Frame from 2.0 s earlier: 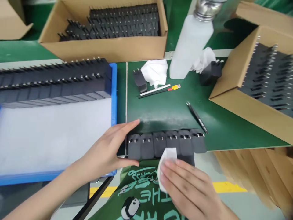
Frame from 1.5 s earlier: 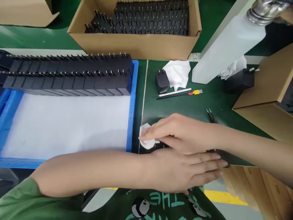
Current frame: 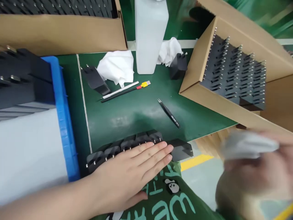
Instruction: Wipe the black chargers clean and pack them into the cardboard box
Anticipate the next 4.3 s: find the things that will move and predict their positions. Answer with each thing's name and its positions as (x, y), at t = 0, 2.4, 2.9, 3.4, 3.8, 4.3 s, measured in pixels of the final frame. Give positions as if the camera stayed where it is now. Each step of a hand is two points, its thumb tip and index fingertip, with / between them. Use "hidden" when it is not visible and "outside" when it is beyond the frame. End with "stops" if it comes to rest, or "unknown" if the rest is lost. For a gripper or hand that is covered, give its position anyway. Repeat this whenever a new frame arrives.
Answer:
white wiping cloth: hidden hidden (73, 207) hidden outside (121, 140)
stack of three black chargers: (110, 155) (62, 193) (57, 191) (51, 189) (35, 206) hidden
left hand: (152, 193)/(170, 158) outside/(69, 167) unknown

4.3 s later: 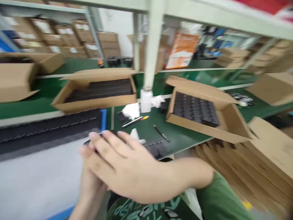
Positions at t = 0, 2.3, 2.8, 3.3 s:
white wiping cloth: (136, 136) (136, 136) (103, 170) (160, 134)
stack of three black chargers: (155, 149) (127, 154) (129, 149) (132, 145)
left hand: (97, 140)/(111, 134) (114, 143)/(131, 139) unknown
right hand: (108, 171)/(96, 142) (158, 142)/(152, 129) (139, 158)/(118, 163) (157, 149)/(155, 135)

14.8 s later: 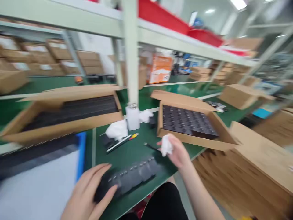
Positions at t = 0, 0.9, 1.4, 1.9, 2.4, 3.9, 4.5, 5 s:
white wiping cloth: (166, 145) (135, 104) (142, 115) (142, 116) (145, 115) (151, 113) (142, 108) (160, 118)
white plastic bottle with metal cap: (133, 116) (133, 116) (132, 114) (131, 118) (132, 108) hidden (135, 117) (135, 117)
left hand: (110, 186)/(109, 170) (122, 132)/(117, 122) (140, 111)/(136, 101) (140, 113)/(136, 100) (134, 111)/(134, 104) unknown
right hand: (166, 138)/(164, 141) (133, 104)/(133, 103) (143, 98)/(139, 98) (142, 97)/(138, 97) (140, 100)/(135, 100) (140, 96)/(137, 96) (143, 96)/(140, 97) (164, 120)/(162, 114)

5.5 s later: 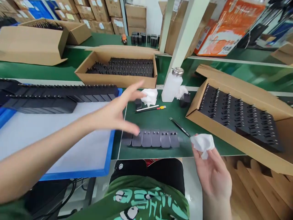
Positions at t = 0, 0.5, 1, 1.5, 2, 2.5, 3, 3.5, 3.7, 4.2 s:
white wiping cloth: (202, 144) (153, 141) (140, 147) (142, 138) (166, 143) (146, 149) (145, 142) (145, 144) (146, 147) (145, 148)
left hand: (143, 129)/(143, 82) (128, 148)/(132, 118) (126, 143)/(131, 118) (127, 143)/(131, 120) (128, 145)/(131, 118) (135, 146)/(138, 122) (135, 145)/(138, 122) stops
right hand: (210, 147)/(205, 137) (148, 157)/(148, 138) (157, 156)/(146, 143) (140, 156)/(134, 145) (168, 155)/(161, 144) (147, 155)/(141, 150) (147, 151)/(140, 143) (147, 154)/(141, 145) stops

